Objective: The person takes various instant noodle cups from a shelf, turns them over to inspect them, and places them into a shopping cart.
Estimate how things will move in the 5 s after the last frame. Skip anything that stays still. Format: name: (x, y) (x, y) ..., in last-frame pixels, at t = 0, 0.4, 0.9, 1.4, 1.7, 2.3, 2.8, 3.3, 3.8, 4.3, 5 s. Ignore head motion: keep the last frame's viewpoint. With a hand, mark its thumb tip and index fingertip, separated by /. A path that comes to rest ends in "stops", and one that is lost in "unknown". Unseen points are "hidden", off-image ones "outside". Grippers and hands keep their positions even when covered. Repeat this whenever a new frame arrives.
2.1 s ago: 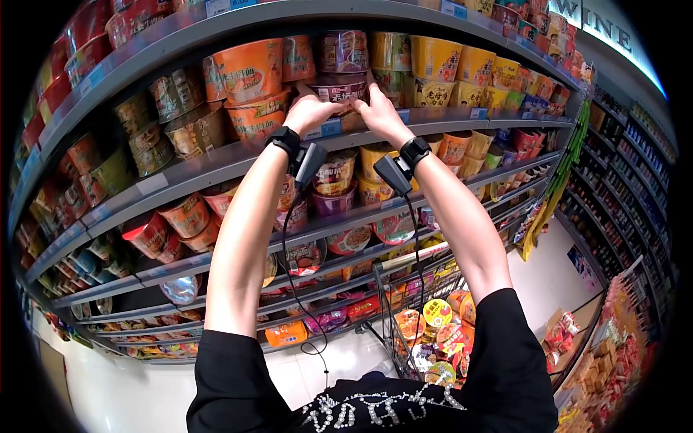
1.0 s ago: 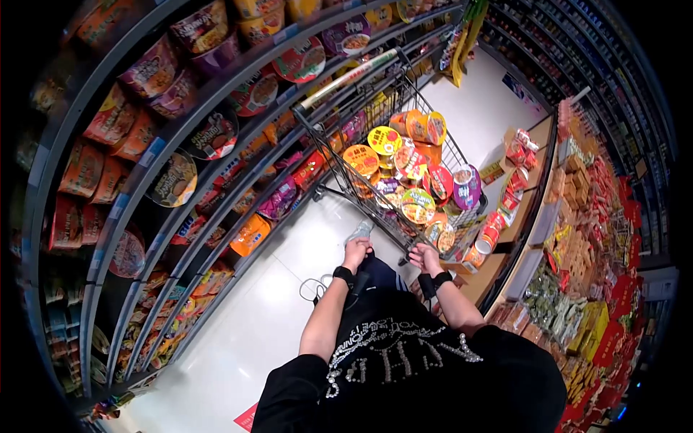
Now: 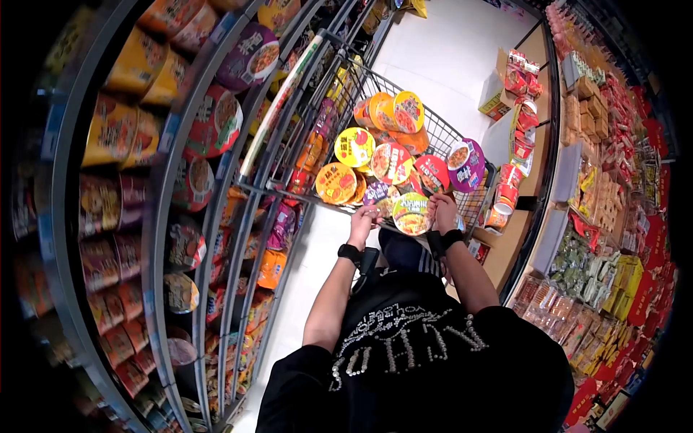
yellow noodle cup with red print: (407, 113) (407, 112) (409, 108) (387, 118) (357, 127) (322, 192) (317, 216) (301, 228) (318, 225) (310, 238) (307, 238)
left hand: (373, 209)/(376, 205) (367, 160)/(368, 157) (382, 120)/(375, 111) (369, 116)/(367, 98) (353, 122)/(330, 110) (299, 204)/(295, 197) (291, 241)/(285, 217) (279, 263)/(267, 240) (299, 253)/(291, 231) (293, 268)/(286, 245) (289, 267)/(282, 244)
right hand: (436, 198)/(433, 191) (426, 124)/(425, 120) (419, 99)/(416, 101) (401, 114)/(398, 112) (383, 109)/(374, 113) (332, 157)/(315, 170) (334, 184)/(312, 198) (312, 201)/(291, 215) (339, 199)/(313, 212) unknown

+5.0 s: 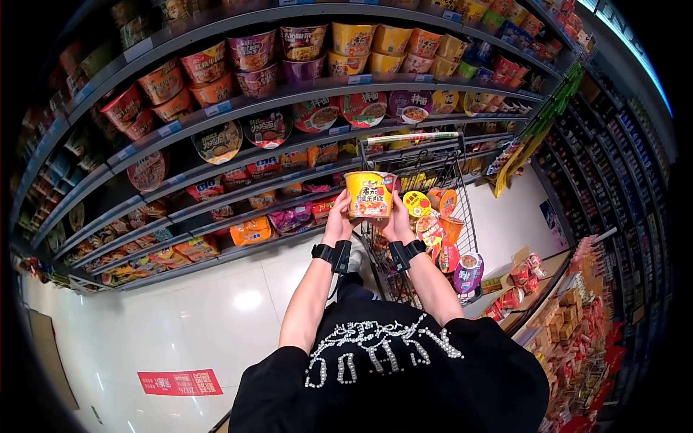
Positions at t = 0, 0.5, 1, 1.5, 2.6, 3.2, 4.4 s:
yellow noodle cup with red print: (370, 195) (364, 159) outside outside outside outside hidden
left hand: (348, 194)/(349, 185) (349, 155)/(351, 153) outside outside outside outside (361, 207)/(363, 199)
right hand: (399, 188)/(378, 186) (391, 152)/(379, 149) (404, 5)/(403, 1) outside outside outside (396, 201)/(395, 197)

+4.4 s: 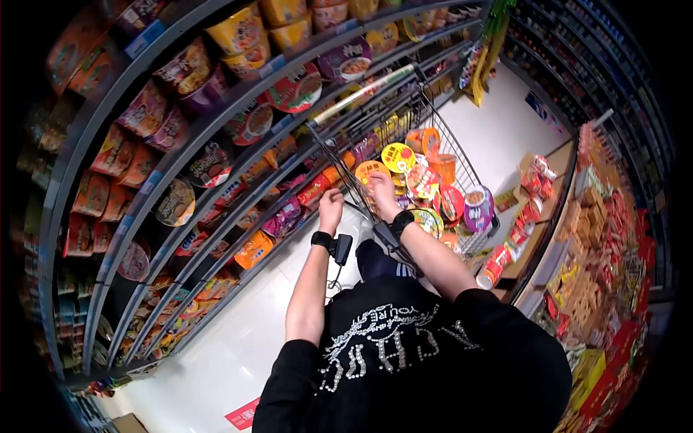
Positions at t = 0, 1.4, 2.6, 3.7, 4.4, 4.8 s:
orange noodle cup with tomato lid: (371, 174) (374, 169) (372, 169) (323, 218) (323, 229) (344, 208)
left hand: (339, 197)/(338, 187) (381, 171)/(380, 168) (354, 171)/(351, 159) (288, 220)/(304, 207) (304, 239)/(319, 227) (325, 210)/(339, 207)
right hand: (372, 176)/(370, 171) (407, 168)/(404, 167) (387, 185)/(383, 173) (347, 196)/(329, 195) (348, 219)/(346, 210) (366, 206)/(364, 185)

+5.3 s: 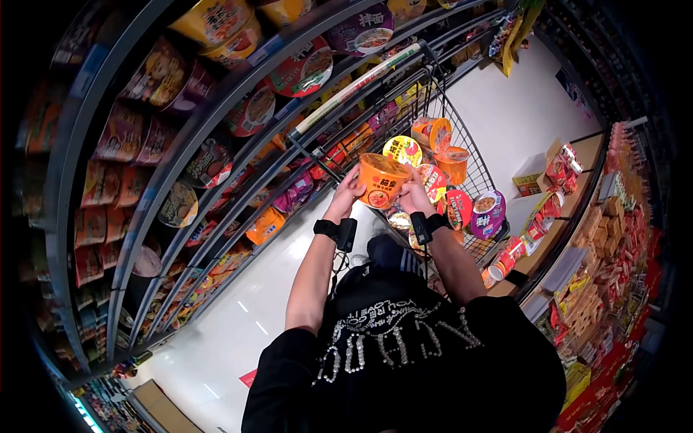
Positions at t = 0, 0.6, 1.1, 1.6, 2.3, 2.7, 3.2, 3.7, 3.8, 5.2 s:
orange and white noodle cup with yellow lid: (439, 135) (439, 135) (439, 135) (439, 135) (426, 145) (426, 121) (405, 115) (375, 126) (370, 127) (356, 135)
orange noodle cup with pictured lid: (453, 165) (453, 165) (452, 159) (466, 160) stops
left hand: (365, 183)/(358, 162) (379, 177)/(376, 168) (411, 168)/(409, 167) (415, 169)/(413, 167) (431, 131)/(426, 122) (414, 117)/(413, 100) (393, 91)/(392, 95) (346, 119)/(346, 117) (344, 123)/(343, 119) (313, 125)/(339, 118)
right hand: (402, 186)/(404, 161) (392, 191)/(393, 174) (458, 165)/(463, 165) (446, 132)/(458, 127) (443, 142)/(443, 134) (449, 130)/(445, 118) (435, 106)/(430, 102) (406, 111)/(379, 111) (397, 115)/(380, 113) (385, 123)/(381, 109)

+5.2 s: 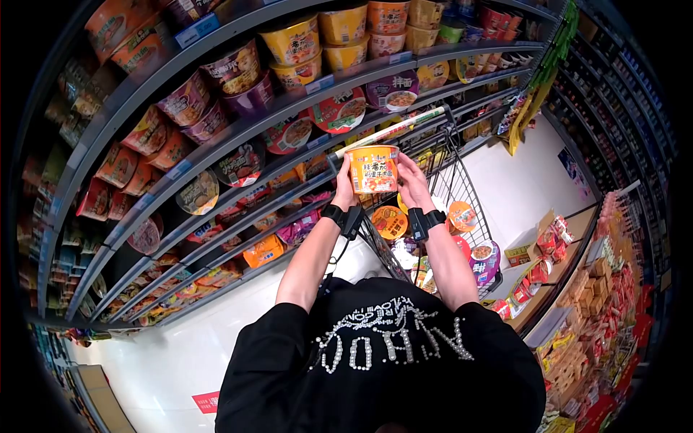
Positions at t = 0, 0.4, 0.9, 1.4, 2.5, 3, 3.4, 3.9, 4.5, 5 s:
orange and white noodle cup with yellow lid: (375, 170) (370, 170) (373, 173) (383, 162) outside outside outside hidden hidden hidden
left hand: (345, 151)/(365, 151) (342, 151)/(362, 151) (347, 154)/(364, 154) (378, 184)/(368, 146) outside outside outside (374, 156)/(378, 149) (399, 245)/(402, 242) (377, 236)/(378, 234)
right hand: (401, 162)/(399, 151) (397, 161)/(396, 151) (400, 163)/(399, 153) (407, 170)/(406, 143) outside outside outside (418, 166)/(413, 163) (482, 274)/(477, 274) (481, 275)/(479, 272)

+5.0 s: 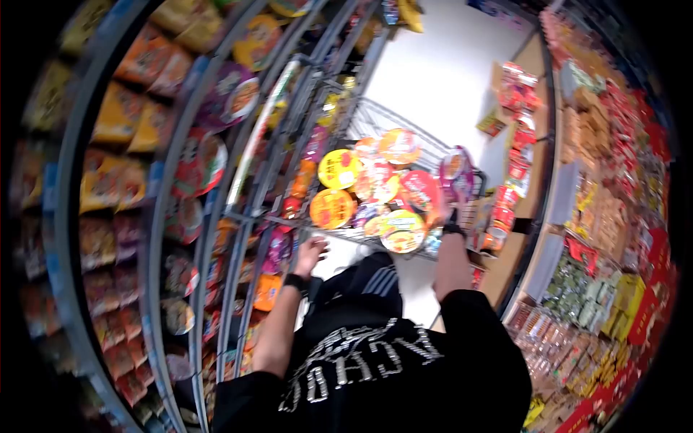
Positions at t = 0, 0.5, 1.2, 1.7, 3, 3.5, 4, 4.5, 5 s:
wide purple BIG noodle bowl: (456, 179) (285, 200) (210, 278) (196, 275) (188, 251) (185, 230) stops
left hand: (323, 241)/(325, 236) (254, 239)/(266, 225) (206, 287)/(210, 267) (191, 289)/(194, 265) (193, 263)/(188, 257) (186, 246)/(188, 249) (190, 248)/(192, 253) (259, 236)/(259, 227) (308, 261)/(309, 246)
right hand: (461, 188)/(457, 186) (321, 180)/(318, 166) (220, 218)/(214, 227) (206, 218)/(198, 227) (195, 224)/(190, 216) (192, 211)/(195, 199) (197, 212)/(202, 213) (346, 211)/(343, 215) (366, 241)/(364, 240)

